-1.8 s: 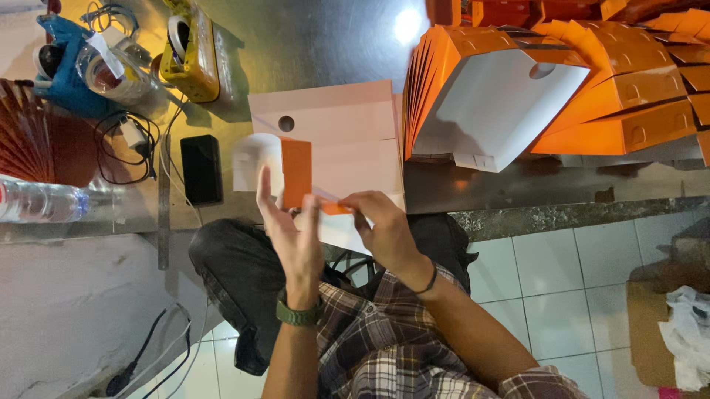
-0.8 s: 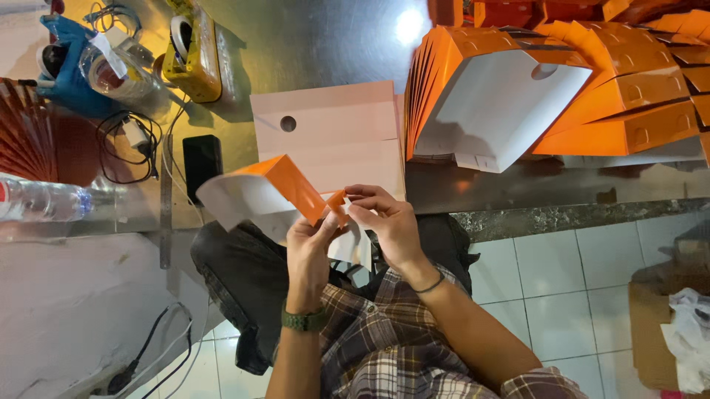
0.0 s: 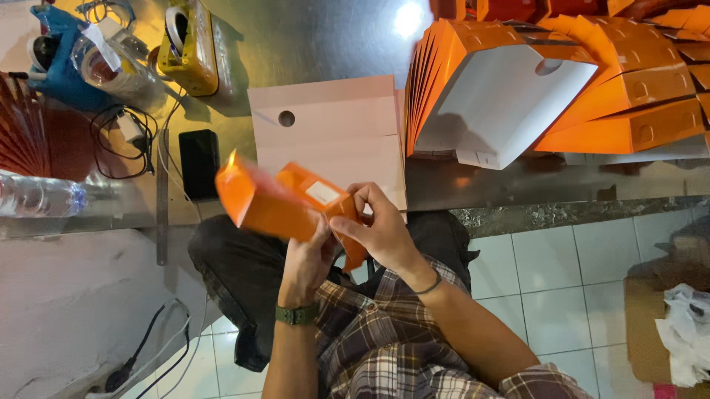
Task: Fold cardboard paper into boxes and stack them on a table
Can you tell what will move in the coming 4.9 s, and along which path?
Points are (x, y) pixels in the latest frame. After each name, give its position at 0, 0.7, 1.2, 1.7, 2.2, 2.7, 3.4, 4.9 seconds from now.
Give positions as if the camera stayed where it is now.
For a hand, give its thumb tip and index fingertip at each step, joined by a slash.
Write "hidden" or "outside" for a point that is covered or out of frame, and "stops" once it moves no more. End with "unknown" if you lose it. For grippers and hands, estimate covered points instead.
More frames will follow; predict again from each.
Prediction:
orange and white cardboard box: (288, 206) (291, 164) (275, 178) (261, 210) (278, 239) (299, 195) (323, 149) (514, 82)
left hand: (325, 220)/(328, 220) (353, 225)/(346, 191) (351, 217)/(351, 216) (351, 229)/(337, 209) (368, 231)/(355, 218) (372, 219)/(368, 230) (286, 217)/(250, 212) (270, 210)/(299, 192)
right hand: (334, 223)/(361, 214) (350, 204)/(358, 184) (353, 202)/(355, 207) (342, 217)/(337, 211) (353, 236)/(363, 214) (357, 219)/(380, 211) (374, 196)/(373, 204) (433, 126)/(420, 121)

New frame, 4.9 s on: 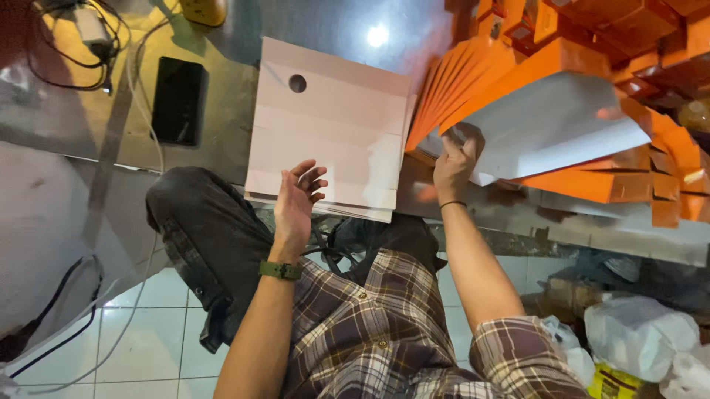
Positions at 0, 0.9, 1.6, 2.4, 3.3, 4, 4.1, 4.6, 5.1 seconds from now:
orange and white cardboard box: (538, 120) (527, 134) stops
orange and white cardboard box: (328, 129) (328, 129) (330, 148) (381, 192) (393, 176) (395, 177) (389, 184) (387, 165) (372, 182)
left hand: (280, 173)/(311, 163) (359, 216)/(359, 216) (308, 177)/(315, 157) (341, 195)/(350, 187) (381, 206)/(380, 200) (381, 228)/(379, 235) (391, 242)/(387, 246) (359, 222)/(357, 197) (363, 242)/(357, 212)
right hand: (451, 137)/(440, 128) (346, 188)/(342, 185) (420, 204)/(396, 202) (384, 179)/(397, 157) (376, 202)/(375, 192) (368, 224)/(361, 213) (373, 223)/(366, 216) (381, 217)/(359, 212) (346, 244)/(339, 189)

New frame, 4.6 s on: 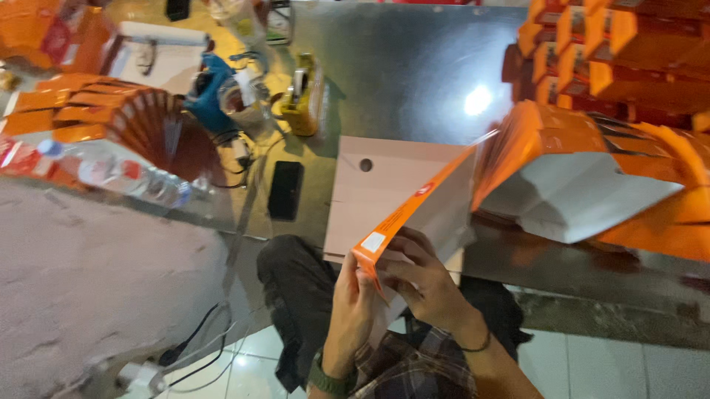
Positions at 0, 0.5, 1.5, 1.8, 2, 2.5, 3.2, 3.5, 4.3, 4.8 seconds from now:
orange and white cardboard box: (416, 227) (407, 242) (426, 247) (394, 253) (382, 246) (395, 248) (397, 219) (405, 196) (405, 237) (429, 215)
left hand: (361, 272)/(379, 255) (378, 292)/(378, 267) (371, 272)/(367, 281) (339, 268)/(336, 277) (320, 264)/(321, 277) (340, 255)/(327, 253) (335, 269)/(343, 284) (361, 272)/(361, 282) (376, 294)/(360, 267) (389, 300)/(383, 272)
right hand: (396, 271)/(375, 267) (375, 296)/(367, 248) (382, 272)/(370, 267) (414, 265)/(405, 266) (459, 255)/(446, 254) (458, 224)/(474, 190) (382, 261)/(379, 248) (369, 272)/(368, 264) (371, 296)/(372, 294) (378, 284)/(373, 277)

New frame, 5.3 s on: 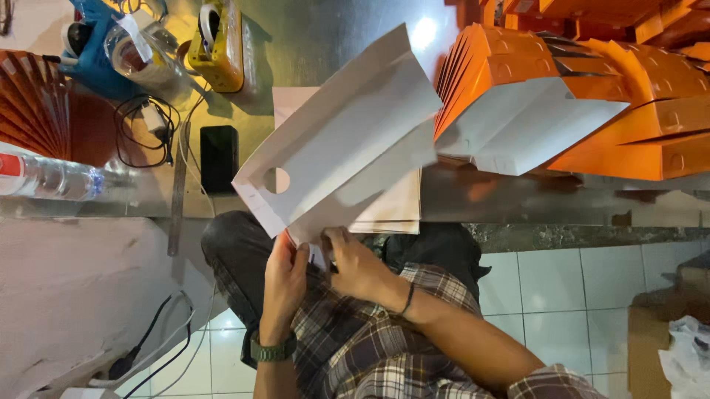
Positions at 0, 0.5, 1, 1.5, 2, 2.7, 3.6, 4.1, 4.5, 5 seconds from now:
orange and white cardboard box: (344, 150) (335, 152) (358, 154) (373, 165) (347, 174) (332, 195) (358, 168) (334, 220) (318, 218) (290, 239)
left hand: (304, 243)/(308, 244) (306, 235)/(312, 244) (310, 245)/(318, 250) (318, 252)/(325, 251) (333, 262)/(329, 240) (257, 256)/(262, 235) (303, 212)/(313, 200) (340, 222)/(332, 218) (353, 235)/(346, 232) (365, 249)/(348, 226)
right hand: (329, 274)/(323, 245) (316, 237)/(315, 231) (321, 247)/(328, 239) (322, 251)/(322, 245) (332, 260)/(316, 260) (419, 181)/(446, 166) (407, 200)/(414, 191) (387, 226)/(380, 218) (383, 225)/(380, 221) (363, 254)/(362, 245)

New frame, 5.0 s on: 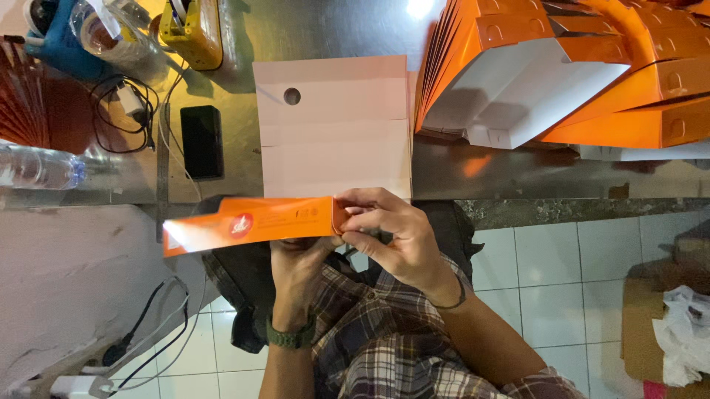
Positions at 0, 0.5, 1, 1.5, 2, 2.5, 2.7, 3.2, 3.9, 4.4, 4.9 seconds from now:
orange and white cardboard box: (266, 224) (291, 186) (299, 190) (302, 186) (298, 208) (275, 214) (275, 239) (304, 162) (290, 164) (272, 191) (308, 128)
left hand: (347, 233)/(329, 208) (277, 206)/(274, 194) (322, 206)/(258, 178) (336, 211)/(329, 195) (339, 210)/(331, 202) (339, 213)/(329, 201) (339, 218)/(337, 212) (345, 199)/(359, 173) (359, 212)/(354, 208) (361, 220)/(351, 206) (373, 208)/(349, 182)
right hand: (342, 238)/(341, 228) (357, 220)/(350, 180) (352, 205)/(355, 198) (350, 203)/(351, 198) (348, 211)/(346, 200) (346, 218)/(343, 207) (346, 223)/(363, 205) (350, 204)/(364, 165) (358, 200)/(356, 203) (355, 213)/(357, 211) (375, 184)/(378, 195)

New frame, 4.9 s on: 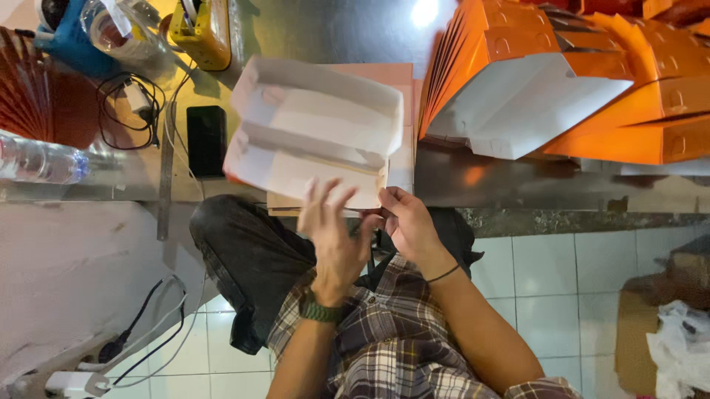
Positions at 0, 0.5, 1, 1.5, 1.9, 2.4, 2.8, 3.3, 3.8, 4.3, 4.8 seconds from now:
orange and white cardboard box: (316, 133) (271, 173) (364, 171) (595, 94) (514, 109) (518, 115) (518, 115) (518, 115) (518, 115) (520, 109) (521, 115)
flat white cardboard sheet with a round hole: (388, 78) (388, 78) (388, 78) (388, 78) (388, 78) (388, 78) (388, 78) (334, 131) (340, 164) (346, 167) (341, 169)
left hand: (379, 214)/(355, 188) (283, 214)/(294, 206) (272, 213)/(331, 180) (295, 200)/(318, 186) (304, 199)/(319, 187) (326, 200)/(331, 193) (369, 226)/(369, 229) (372, 218)/(361, 195) (249, 180)/(285, 163) (267, 174)/(291, 161) (283, 195)/(284, 175)
right hand: (380, 190)/(382, 201) (343, 230)/(350, 243) (349, 264)/(340, 265) (461, 135)/(451, 145) (419, 143)/(430, 129) (356, 222)/(346, 200) (356, 209)/(353, 189) (361, 178)/(352, 182) (422, 195)/(421, 192) (488, 162)/(482, 142) (456, 166)/(463, 143)

